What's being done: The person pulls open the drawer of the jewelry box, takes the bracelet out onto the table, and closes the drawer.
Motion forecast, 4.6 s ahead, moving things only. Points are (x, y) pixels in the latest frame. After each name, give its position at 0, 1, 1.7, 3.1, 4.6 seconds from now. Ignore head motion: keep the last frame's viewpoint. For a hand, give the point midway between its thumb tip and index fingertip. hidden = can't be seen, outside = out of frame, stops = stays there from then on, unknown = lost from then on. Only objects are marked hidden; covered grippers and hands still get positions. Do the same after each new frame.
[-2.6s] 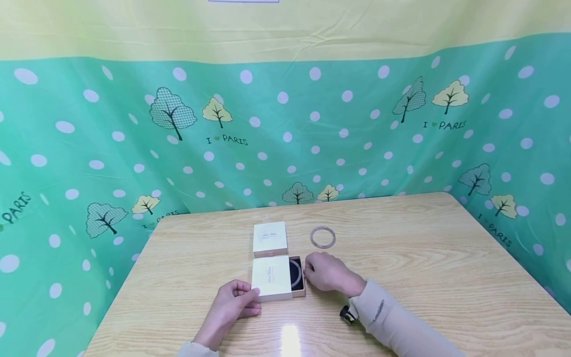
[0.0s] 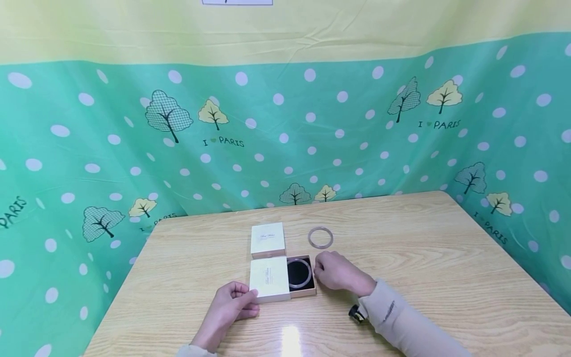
right hand: (316, 275) (321, 274) (323, 273) (293, 273) (291, 279)

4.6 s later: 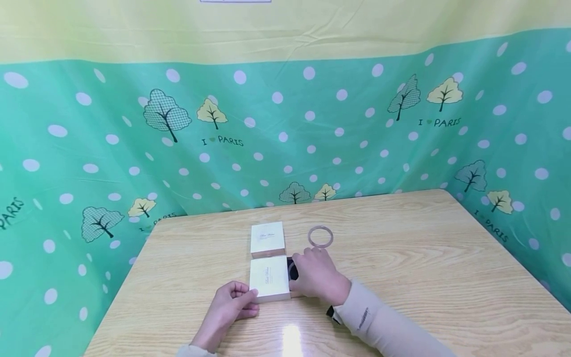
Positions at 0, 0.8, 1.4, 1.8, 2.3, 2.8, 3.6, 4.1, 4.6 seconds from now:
pale purple bangle bracelet: (302, 270) (306, 267) (313, 264) (319, 263) (328, 262) (334, 261) (339, 262) (337, 267) (335, 268)
right hand: (291, 278) (295, 270) (304, 268) (310, 268) (318, 267) (323, 263) (323, 270) (326, 280) (325, 279)

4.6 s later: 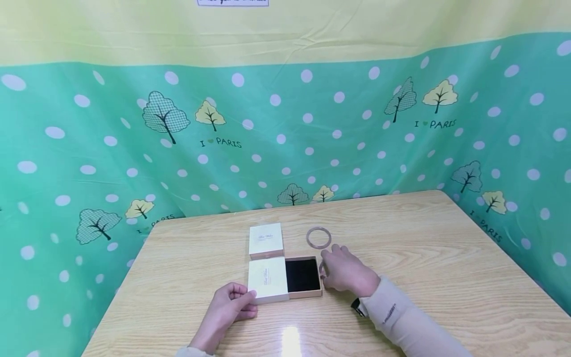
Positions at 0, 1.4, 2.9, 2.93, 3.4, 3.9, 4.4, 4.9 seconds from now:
right hand: (323, 280) (320, 274) (313, 280) (313, 280) (309, 281) (304, 283) (302, 285) (299, 290)

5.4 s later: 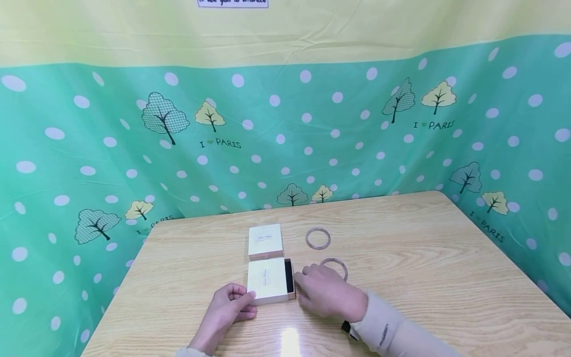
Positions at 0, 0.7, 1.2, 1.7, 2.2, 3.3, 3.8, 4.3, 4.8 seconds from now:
right hand: (296, 295) (290, 296) (290, 296) (286, 287) (275, 278) (276, 282) (280, 288) (277, 291) (277, 297)

